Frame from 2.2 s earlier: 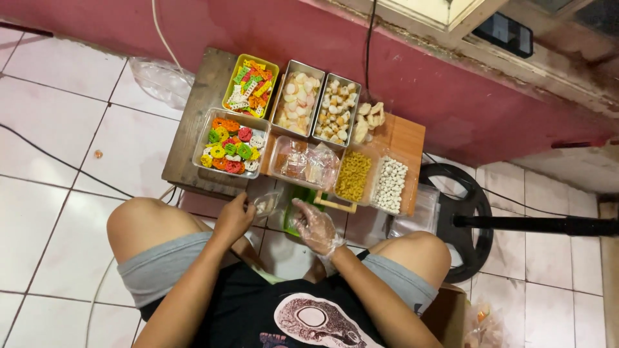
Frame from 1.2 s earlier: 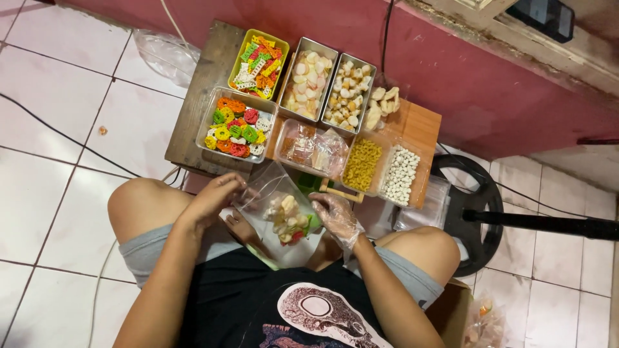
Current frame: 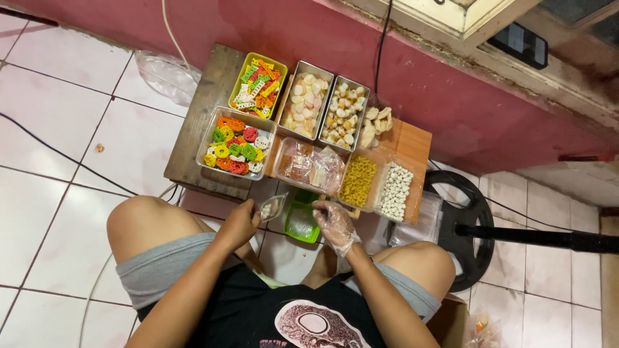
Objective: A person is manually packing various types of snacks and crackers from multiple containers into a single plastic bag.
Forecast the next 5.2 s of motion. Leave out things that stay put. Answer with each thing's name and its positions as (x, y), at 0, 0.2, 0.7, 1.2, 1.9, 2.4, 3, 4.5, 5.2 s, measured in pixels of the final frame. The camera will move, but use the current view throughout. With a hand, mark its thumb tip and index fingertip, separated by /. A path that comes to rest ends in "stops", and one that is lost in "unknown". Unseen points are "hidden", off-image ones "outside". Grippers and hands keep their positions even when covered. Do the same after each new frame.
clear zip bag of mixed snacks: (271, 208) (271, 208) (272, 211) (271, 211) (274, 214) (276, 213) (272, 219) (277, 219) (279, 219)
pale seasoning sachet: hidden hidden hidden (328, 167) (333, 167) (308, 186) (278, 217) hidden hidden
right hand: (316, 215)/(312, 208) (325, 196)/(326, 190) (318, 162)/(324, 158) (333, 170)/(335, 155) (348, 158)/(349, 155) (314, 182)/(316, 175) (280, 216)/(276, 212) (299, 166)/(313, 161) (316, 161)/(314, 158)

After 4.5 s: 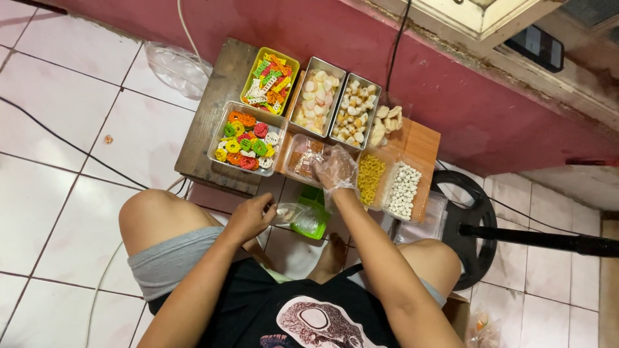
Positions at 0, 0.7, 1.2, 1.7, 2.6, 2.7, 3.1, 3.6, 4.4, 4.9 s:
clear zip bag of mixed snacks: (290, 214) (292, 213) (293, 211) (291, 213) (302, 222) (304, 224) (311, 210) (334, 195) (339, 190) (341, 190)
reddish-brown seasoning sachet: (319, 162) (324, 164) (329, 168) (301, 213) hidden hidden hidden (332, 191) stops
left hand: (273, 208)/(270, 209) (275, 208)/(272, 209) (274, 204)/(270, 206) (282, 208)/(276, 209) (292, 207)/(289, 208) (298, 210)/(293, 211) (306, 190)/(307, 187) (309, 194)/(310, 178) (318, 196)/(318, 179) (314, 192)/(320, 180)
right hand: (312, 161)/(325, 157) (329, 156)/(327, 154) (329, 159)/(331, 155) (304, 220)/(304, 215) (290, 235)/(299, 229) (289, 244)/(305, 233) (325, 209)/(318, 209) (362, 187)/(353, 186) (367, 183)/(357, 180) (376, 179)/(365, 174)

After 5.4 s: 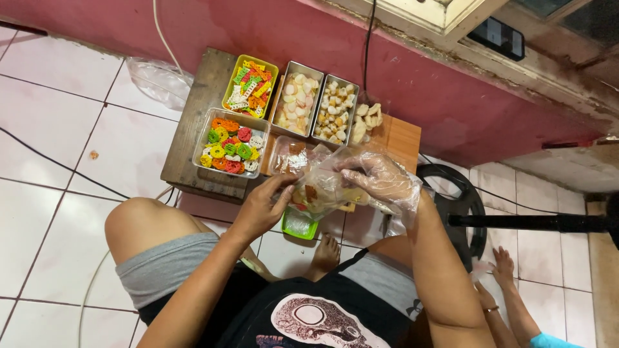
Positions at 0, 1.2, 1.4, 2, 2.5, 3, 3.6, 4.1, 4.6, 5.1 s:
clear zip bag of mixed snacks: (317, 188) (320, 178) (309, 168) (312, 167) (312, 165) (314, 163) (315, 160) (313, 162) (304, 166) (301, 178)
left hand: (291, 188)/(297, 178) (293, 176)/(297, 175) (282, 166)/(288, 167) (282, 163)/(285, 164) (283, 164)/(286, 164) (284, 165)/(286, 165) (283, 164)/(286, 163) (284, 167)/(285, 166) (270, 167)/(275, 163) (284, 176)/(274, 168)
right hand: (348, 168)/(340, 164) (351, 154)/(348, 136) (402, 137)/(401, 126) (345, 171)/(346, 164) (343, 171)/(343, 167) (336, 172)/(338, 172) (340, 172)/(344, 172) (339, 175)/(340, 172) (329, 184)/(333, 183) (321, 194)/(324, 192)

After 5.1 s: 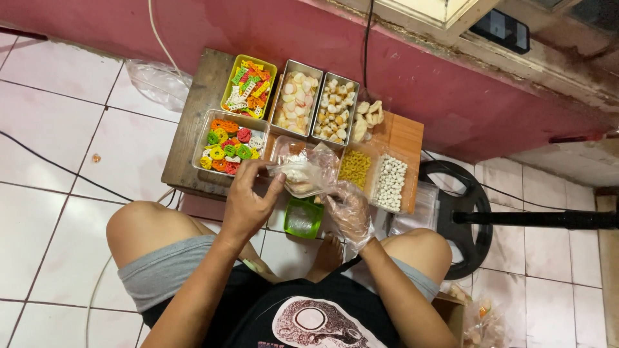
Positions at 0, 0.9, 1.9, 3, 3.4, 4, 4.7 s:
clear zip bag of mixed snacks: (302, 177) (300, 183) (293, 196) (304, 179) (303, 180) (302, 177) (283, 200)
left hand: (284, 175)/(274, 167) (284, 176)/(275, 177) (269, 168)/(272, 183) (279, 180)/(284, 180) (278, 181)/(283, 181) (267, 180)/(273, 178) (263, 192)/(262, 192)
right hand: (323, 193)/(325, 191) (311, 199)/(317, 199) (312, 202)/(315, 199) (331, 186)/(333, 188) (330, 186)/(333, 188) (318, 197)/(323, 196) (305, 214)/(303, 210)

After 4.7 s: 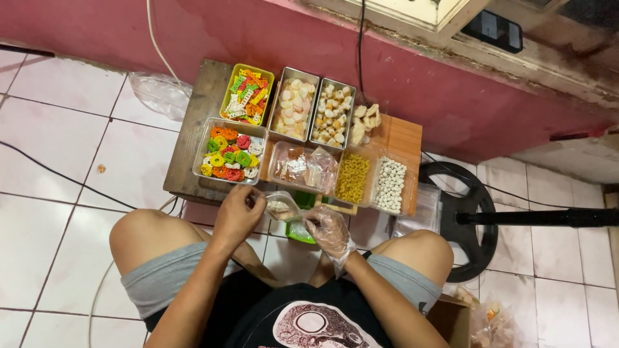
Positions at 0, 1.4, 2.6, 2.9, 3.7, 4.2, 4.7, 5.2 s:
clear zip bag of mixed snacks: (282, 206) (294, 182) (282, 101) (288, 103) (284, 96) (273, 93) (281, 95) (275, 99)
left hand: (262, 199)/(262, 199) (269, 165)/(264, 170) (248, 76)/(248, 81) (254, 79)/(254, 86) (250, 70)/(250, 77) (236, 64)/(240, 73) (243, 67)/(249, 74) (236, 70)/(242, 79)
right hand: (305, 220)/(302, 216) (438, 156)/(436, 146) (391, 143)/(387, 138) (384, 145)/(382, 140) (392, 146)/(393, 136) (377, 143)/(381, 135) (359, 141)/(354, 130) (346, 139)/(341, 125)

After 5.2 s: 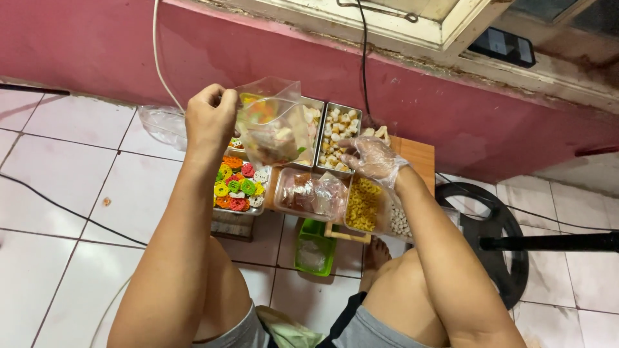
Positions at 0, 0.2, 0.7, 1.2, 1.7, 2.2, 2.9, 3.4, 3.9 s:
clear zip bag of mixed snacks: (272, 124) (280, 125) (290, 131) (294, 130) (289, 127) (247, 117) (258, 117) (237, 114) (233, 121)
left hand: (233, 98)/(239, 106) (240, 99)/(246, 109) (256, 108)/(261, 116) (260, 104)/(263, 112) (252, 101)/(257, 109) (208, 97)/(215, 106) (214, 97)/(223, 109) (190, 97)/(198, 106) (187, 101)/(197, 109)
right hand: (345, 159)/(340, 146) (332, 152)/(326, 136) (324, 151)/(318, 141) (348, 153)/(342, 145) (403, 161)/(405, 156) (373, 156)/(371, 149) (381, 164)/(376, 154) (379, 164)/(376, 155) (350, 157)/(350, 150)

